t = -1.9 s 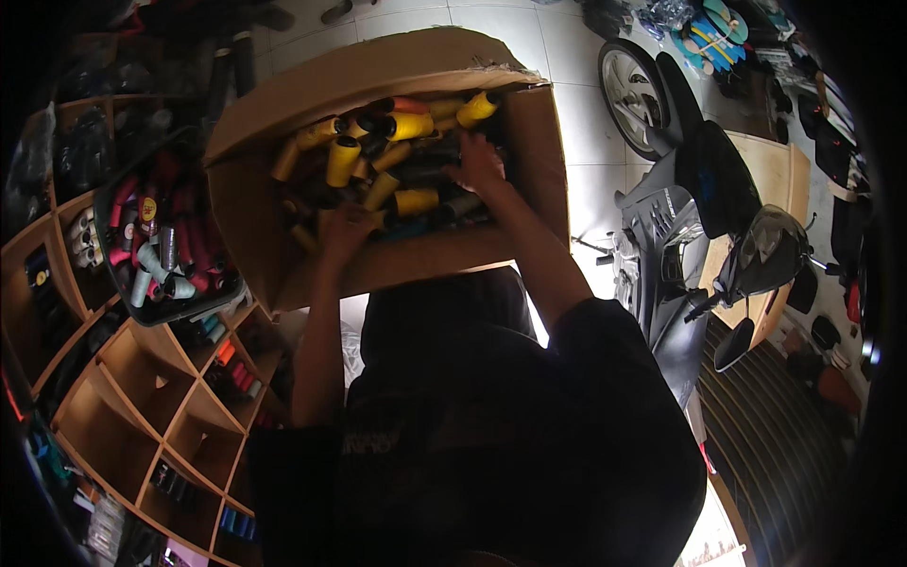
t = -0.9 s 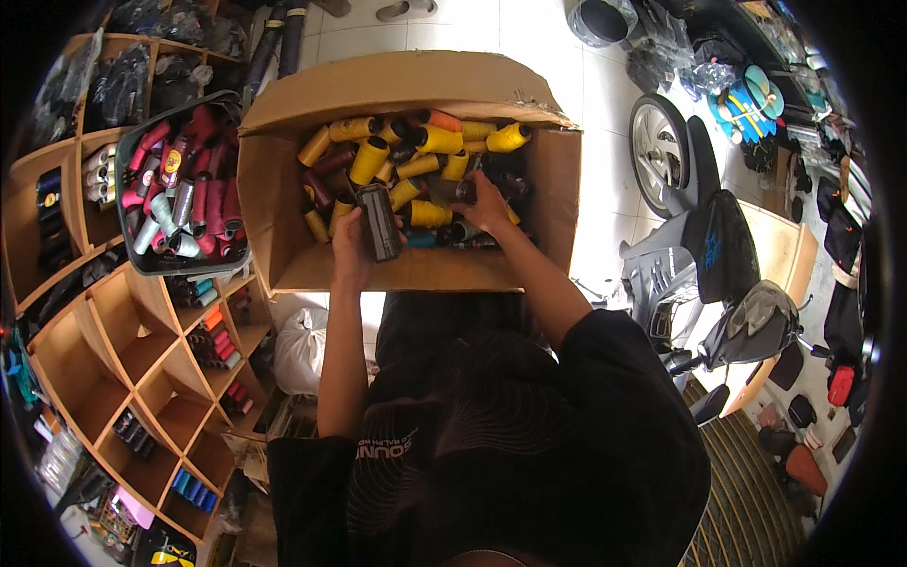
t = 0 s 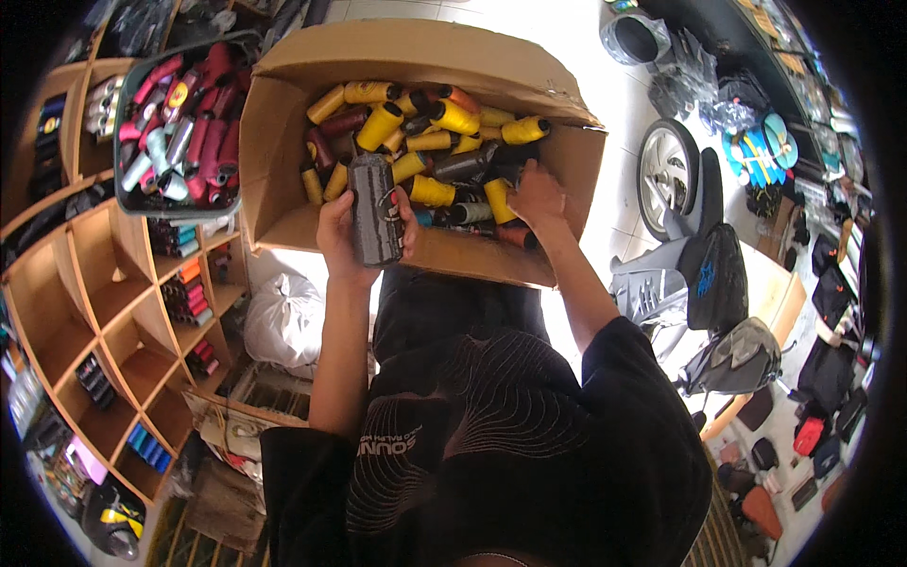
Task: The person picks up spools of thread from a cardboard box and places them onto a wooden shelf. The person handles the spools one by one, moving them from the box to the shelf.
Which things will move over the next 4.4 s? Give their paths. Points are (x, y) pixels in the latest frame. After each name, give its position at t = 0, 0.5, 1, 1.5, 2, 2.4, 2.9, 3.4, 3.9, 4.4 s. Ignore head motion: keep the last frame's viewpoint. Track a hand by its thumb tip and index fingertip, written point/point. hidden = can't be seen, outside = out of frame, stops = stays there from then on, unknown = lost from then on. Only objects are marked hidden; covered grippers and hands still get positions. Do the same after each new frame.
black thread spool with Royal label: (374, 210) (363, 259) (264, 384) (215, 395) (148, 389) (108, 407) stops
black thread spool in plastic wrap: (510, 167) (416, 257) (282, 391) (202, 376) (121, 345) (91, 325) (64, 303) stops
left hand: (336, 193)/(392, 181) (312, 254)/(361, 225) (239, 391)/(240, 347) (211, 410)/(210, 382) (146, 387)/(145, 392) (108, 397)/(106, 414) (113, 392)/(113, 403) (111, 393)/(113, 409) (115, 390)/(111, 392) (115, 383)/(117, 390)
right hand: (513, 192)/(529, 171) (461, 287)/(427, 224) (317, 404)/(283, 347) (202, 378)/(200, 359) (126, 380)/(117, 365) (76, 349)/(76, 344) (78, 322)/(77, 317) (77, 322)/(78, 317) (83, 330)/(81, 322) (83, 329)/(82, 323)

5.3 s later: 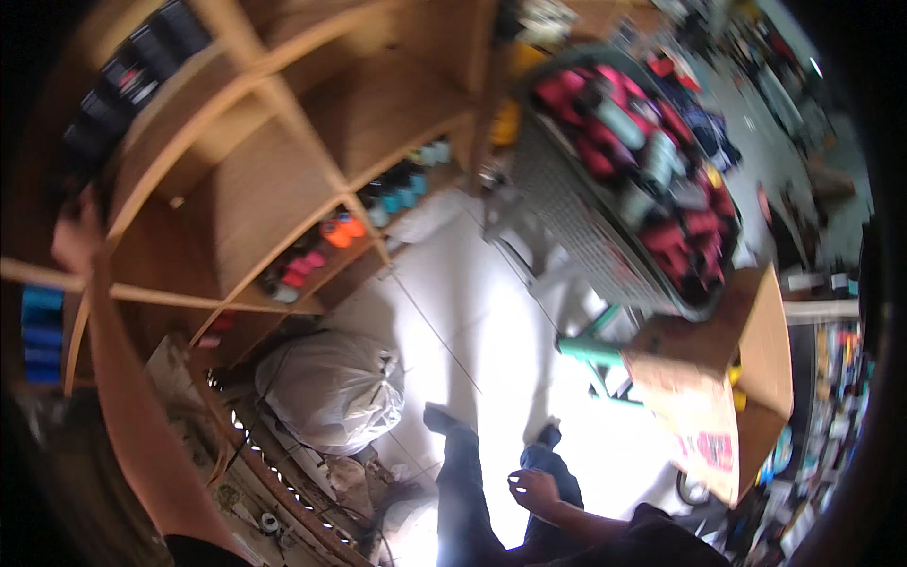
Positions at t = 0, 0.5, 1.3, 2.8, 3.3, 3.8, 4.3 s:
black thread spool with Royal label: hidden hidden hidden hidden (669, 403) (741, 390) (729, 382)
left hand: (87, 186)/(74, 195) (550, 470)/(552, 465) (726, 445)/(731, 432) (681, 416)/(668, 411) (678, 398)/(663, 390) (746, 376)/(741, 388) (737, 363)/(729, 374)
right hand: (506, 483)/(510, 481) (591, 507)/(589, 509) (705, 471)/(705, 471) (693, 425)/(692, 444) (658, 443)/(647, 439) (641, 438)/(640, 444) (659, 446)/(655, 446)

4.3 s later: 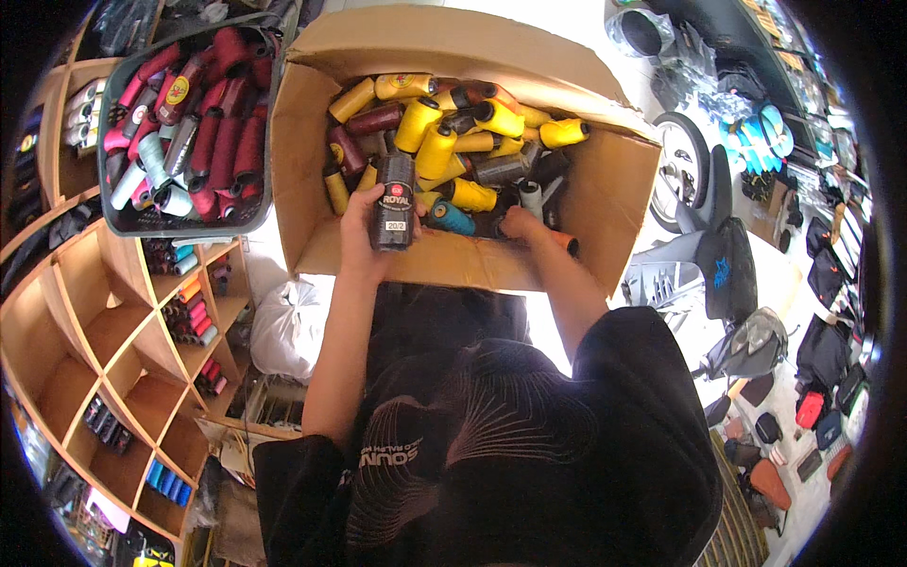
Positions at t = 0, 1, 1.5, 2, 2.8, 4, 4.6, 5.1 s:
black thread spool with Royal label: (394, 201) (350, 356) (265, 423) (160, 437) (113, 437) (114, 438) hidden hidden
black thread spool with Royal label: hidden (389, 318) (261, 400) (158, 406) (106, 424) (105, 429) hidden hidden
left hand: (373, 184)/(412, 175) (327, 334)/(355, 300) (268, 411)/(263, 387) (166, 417)/(159, 424) (118, 418)/(118, 424) (158, 389)/(151, 398) (377, 342)/(372, 334) (432, 323)/(438, 315)
right hand: (498, 226)/(505, 221) (401, 329)/(403, 277) (280, 400)/(263, 374) (175, 397)/(157, 381) (111, 410)/(95, 403) (339, 328)/(336, 325) (465, 334)/(467, 326) (529, 307)/(531, 301)

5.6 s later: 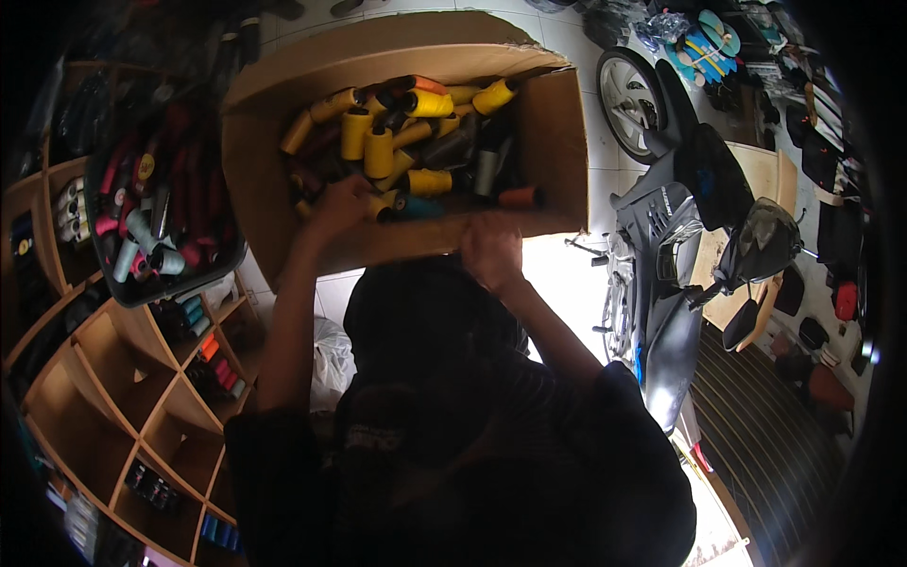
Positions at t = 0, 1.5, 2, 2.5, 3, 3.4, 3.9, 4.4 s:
dark thread spool with yellow label: hidden (397, 171) (366, 185) (371, 180) (363, 207) (338, 213) (328, 208) (353, 207)
dark thread spool with Royal label: hidden hidden hidden (465, 160) (401, 179) (384, 181) (372, 174) (395, 174)
black thread spool with Royal label: hidden hidden hidden hidden hidden hidden (481, 175) (447, 189)
left hand: (367, 196)/(367, 186) (381, 142)/(419, 147) (346, 165)/(382, 165) (371, 164)/(390, 160) (345, 198)/(381, 199) (308, 207)/(361, 206) (304, 200)/(352, 198) (327, 195)/(367, 186)
right hand: (465, 233)/(472, 228) (495, 185)/(492, 168) (480, 188)/(485, 190) (487, 180)/(475, 156) (473, 204)/(459, 196) (486, 194)/(496, 156) (471, 216)/(482, 139) (428, 223)/(452, 151)

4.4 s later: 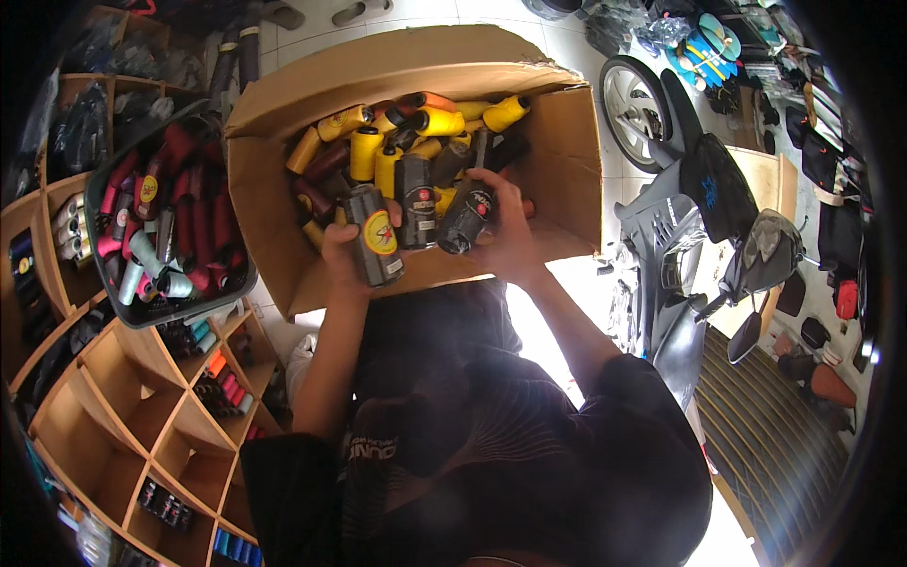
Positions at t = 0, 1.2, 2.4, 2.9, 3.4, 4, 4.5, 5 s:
dark thread spool with yellow label: (373, 235) (387, 461) (218, 524) hidden hidden hidden (157, 491) (156, 491)
dark thread spool with Royal label: (415, 201) (369, 418) (178, 491) hidden hidden hidden (140, 472) (141, 471)
left hand: (346, 224)/(386, 213) (378, 461)/(383, 430) (211, 530)/(205, 518) (147, 497)/(154, 512) (155, 495)/(155, 506) (155, 489)/(159, 497) stops
right hand: (447, 249)/(470, 176) (554, 471)/(535, 468) (189, 493)/(175, 487) (135, 490)/(119, 483) (146, 489)/(133, 479) (145, 478)/(128, 474) (147, 475)/(129, 469) (146, 472)/(132, 468)

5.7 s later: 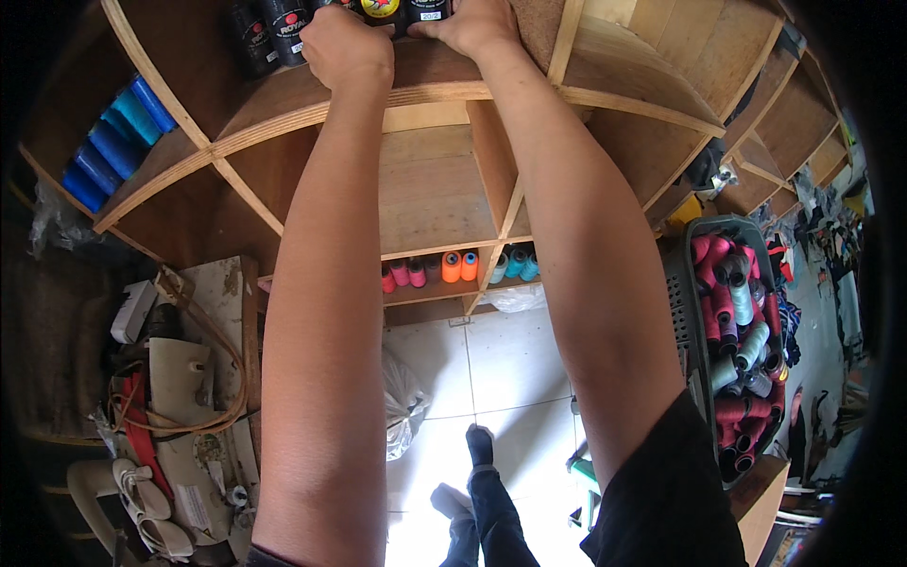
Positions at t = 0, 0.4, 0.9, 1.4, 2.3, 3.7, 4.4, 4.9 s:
black thread spool with Royal label: (255, 40) (255, 40) (253, 19) (251, 34) (248, 52) hidden (248, 44) hidden
black thread spool with Royal label: (289, 30) (289, 30) (295, 25) (287, 33) (274, 43) stops
dark thread spool with Royal label: (429, 10) (430, 11) (434, 9) (434, 7) hidden outside stops
left hand: (385, 28)/(355, 25) (384, 35)/(355, 29) (333, 41)/(274, 35) (303, 56)/(284, 61) outside (251, 18)/outside (290, 72)/(277, 65) (288, 73)/(272, 87)
right hand: (417, 28)/(453, 14) (417, 29)/(454, 13) (412, 21)/outside outside outside outside outside (243, 11)/outside

